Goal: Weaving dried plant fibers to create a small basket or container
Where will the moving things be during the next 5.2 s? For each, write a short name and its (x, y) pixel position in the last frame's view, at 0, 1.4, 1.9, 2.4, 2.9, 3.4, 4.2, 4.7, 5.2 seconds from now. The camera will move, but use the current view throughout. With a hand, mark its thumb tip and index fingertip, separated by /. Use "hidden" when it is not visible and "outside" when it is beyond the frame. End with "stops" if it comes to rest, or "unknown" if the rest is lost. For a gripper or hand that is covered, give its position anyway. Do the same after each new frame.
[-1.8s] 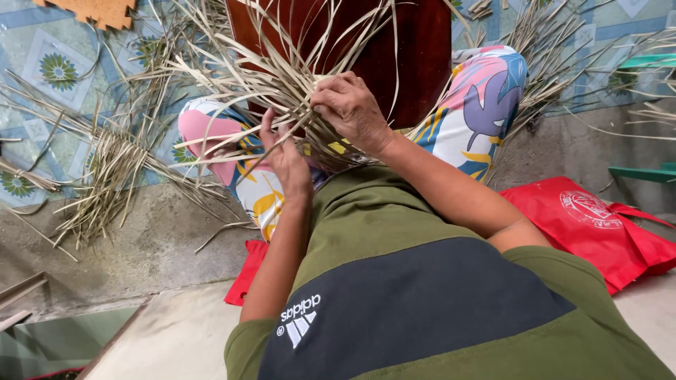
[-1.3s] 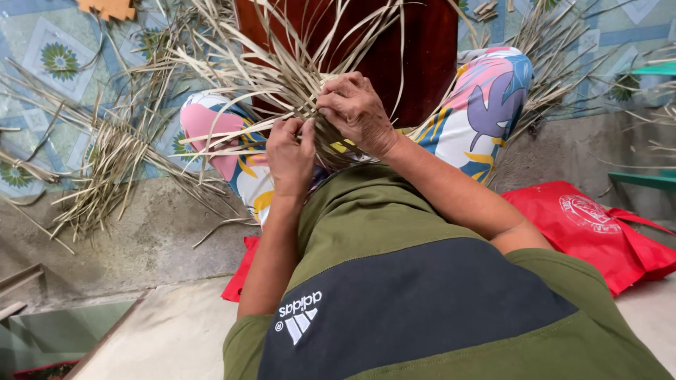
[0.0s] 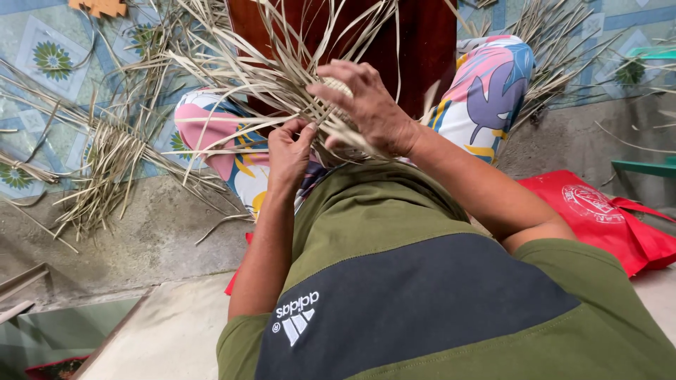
partly woven straw basket with loose strands: (327, 106) (339, 101) (339, 111) (341, 99) (340, 109) (341, 109) (345, 120) (346, 112) (337, 97)
left hand: (313, 124)/(317, 134) (320, 122)/(325, 119) (319, 120)/(317, 118) (319, 117)/(320, 117) (331, 121)/(329, 118) (324, 115)/(320, 107) (328, 115)/(326, 123) (328, 113)/(324, 112) (315, 99)/(312, 106)
right hand: (330, 144)/(311, 87) (330, 141)/(321, 135) (313, 113)/(308, 91) (334, 142)/(327, 137) (314, 102)/(310, 105) (325, 112)/(324, 108) (268, 61)/(246, 51) (321, 100)/(324, 98) (338, 122)/(336, 118)

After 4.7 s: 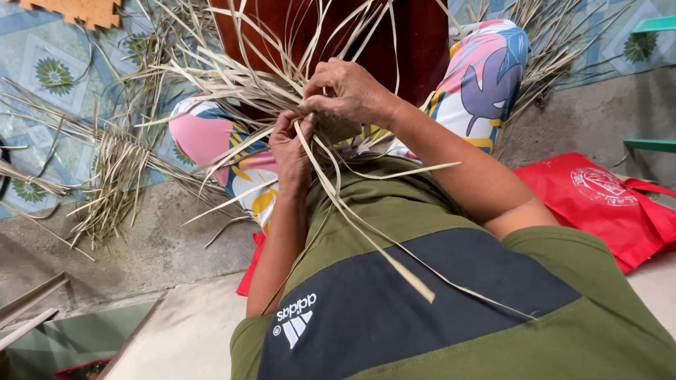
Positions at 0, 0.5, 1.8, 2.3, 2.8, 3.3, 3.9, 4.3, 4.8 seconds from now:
partly woven straw basket with loose strands: (332, 114) (321, 99) (324, 112) (324, 119) (324, 120) (318, 106) (317, 96) (308, 107) (303, 112)
left hand: (313, 115)/(309, 115) (301, 102)/(298, 109) (305, 126)/(296, 105) (307, 123)/(302, 103) (319, 131)/(323, 121) (299, 118)/(310, 127) (309, 112)/(305, 111) (300, 110)/(295, 110) (292, 109)/(283, 113)
right hand: (305, 103)/(308, 101) (323, 124)/(320, 121) (327, 126)/(303, 100) (302, 116)/(300, 112) (297, 101)/(293, 99) (324, 136)/(322, 135) (325, 146)/(324, 142) (288, 112)/(277, 106) (269, 121)/(271, 119)

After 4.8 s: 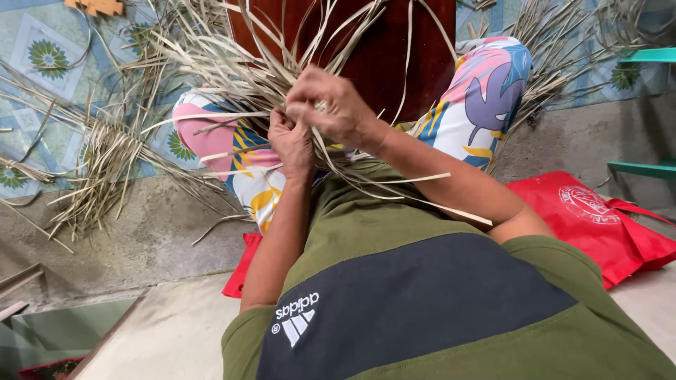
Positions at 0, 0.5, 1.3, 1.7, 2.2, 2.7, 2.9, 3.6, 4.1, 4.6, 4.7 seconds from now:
partly woven straw basket with loose strands: (320, 108) (334, 106) (325, 103) (327, 108) (328, 122) (335, 125) (336, 122) (340, 124) stops
left hand: (307, 105)/(298, 108) (307, 112)/(299, 104) (306, 117)/(299, 122) (308, 130)/(309, 137) (304, 135)/(315, 131) (319, 127)/(324, 126) (315, 126)/(323, 126) (318, 125)/(314, 125) (321, 125)/(323, 132) (325, 126)/(325, 126) (326, 124)/(326, 122)
right hand: (290, 112)/(291, 110) (278, 166)/(272, 164) (338, 126)/(324, 100) (316, 132)/(310, 122) (306, 116)/(306, 115) (317, 117)/(312, 118) (321, 132)/(319, 136) (322, 130)/(321, 127) (317, 106)/(313, 111) (322, 113)/(320, 112) (326, 109)/(321, 110)

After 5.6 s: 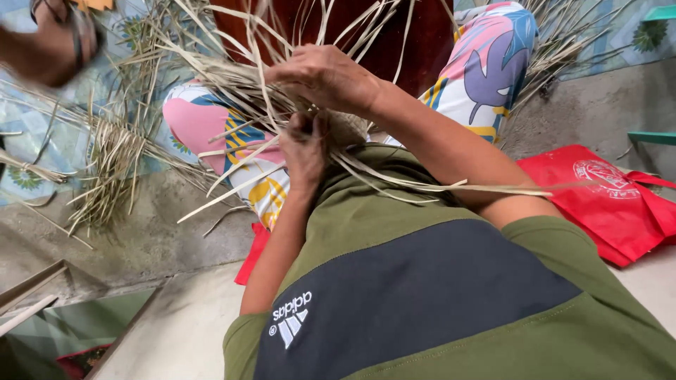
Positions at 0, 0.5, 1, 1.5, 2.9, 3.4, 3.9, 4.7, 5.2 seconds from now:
partly woven straw basket with loose strands: (340, 122) (332, 121) (334, 113) (320, 82) (330, 69) (319, 74) (321, 76) (321, 89) (317, 96)
left hand: (322, 115)/(318, 130) (312, 115)/(312, 121) (324, 117)/(322, 128) (309, 89)/(301, 95) (212, 90)/(244, 78) (276, 112)/(268, 102) (313, 86)/(315, 93) (308, 82)/(293, 78) (272, 88)/(286, 79)
right hand: (289, 86)/(271, 80) (310, 107)/(315, 105) (319, 153)/(311, 150) (392, 139)/(376, 144) (356, 45)/(342, 33) (347, 55)/(335, 43) (344, 62)/(333, 50) (304, 82)/(305, 76) (329, 86)/(307, 74)

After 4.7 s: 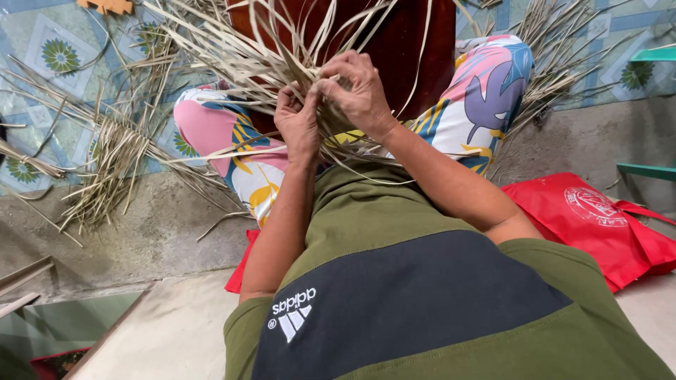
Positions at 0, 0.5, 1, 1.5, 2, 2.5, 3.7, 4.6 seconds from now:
partly woven straw basket with loose strands: (330, 95) (326, 101) (322, 99) (326, 104) (328, 108) (334, 116) (342, 116) (344, 117)
left hand: (317, 89)/(303, 84) (283, 92)/(296, 84) (310, 127)/(302, 126) (310, 126)/(309, 127) (311, 123)/(313, 124) (312, 118)/(315, 113) (319, 112)/(317, 111) (328, 117)/(330, 118)
right hand: (315, 88)/(315, 82) (338, 92)/(318, 80) (346, 121)/(323, 99) (357, 134)/(323, 107) (309, 116)/(310, 112) (310, 111)/(311, 107) (322, 120)/(319, 117) (299, 77)/(295, 80)

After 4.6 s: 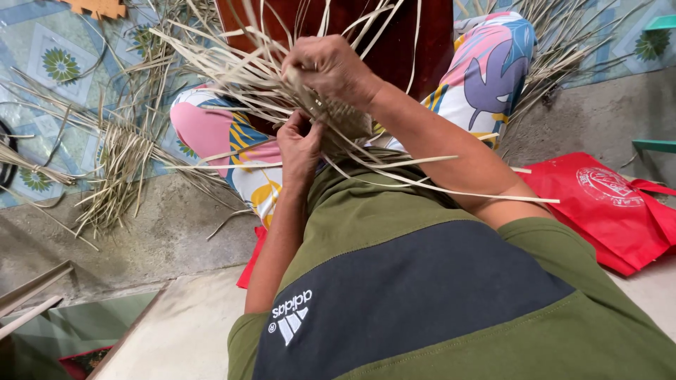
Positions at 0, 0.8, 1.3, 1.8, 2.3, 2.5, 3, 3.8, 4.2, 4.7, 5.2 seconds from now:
partly woven straw basket with loose strands: (338, 112) (342, 119) (342, 116) (343, 118) (340, 113) (342, 119) (339, 123) (336, 111) (329, 109) (322, 107) (328, 102)
left hand: (322, 113)/(324, 113) (323, 110)/(327, 116) (319, 116)/(318, 126) (321, 117)/(313, 116) (335, 120)/(331, 130) (335, 127)/(332, 127) (337, 121)/(339, 118) (335, 111)/(320, 106) (314, 112)/(305, 114) (289, 131)/(294, 122) (312, 112)/(310, 118)
right hand: (289, 74)/(284, 77) (318, 118)/(319, 116) (314, 105)/(313, 101) (324, 113)/(322, 110) (355, 127)/(348, 133) (331, 93)/(325, 94) (306, 91)/(304, 92) (329, 121)/(318, 117) (306, 109)/(302, 111) (326, 93)/(306, 88) (331, 123)/(319, 106)

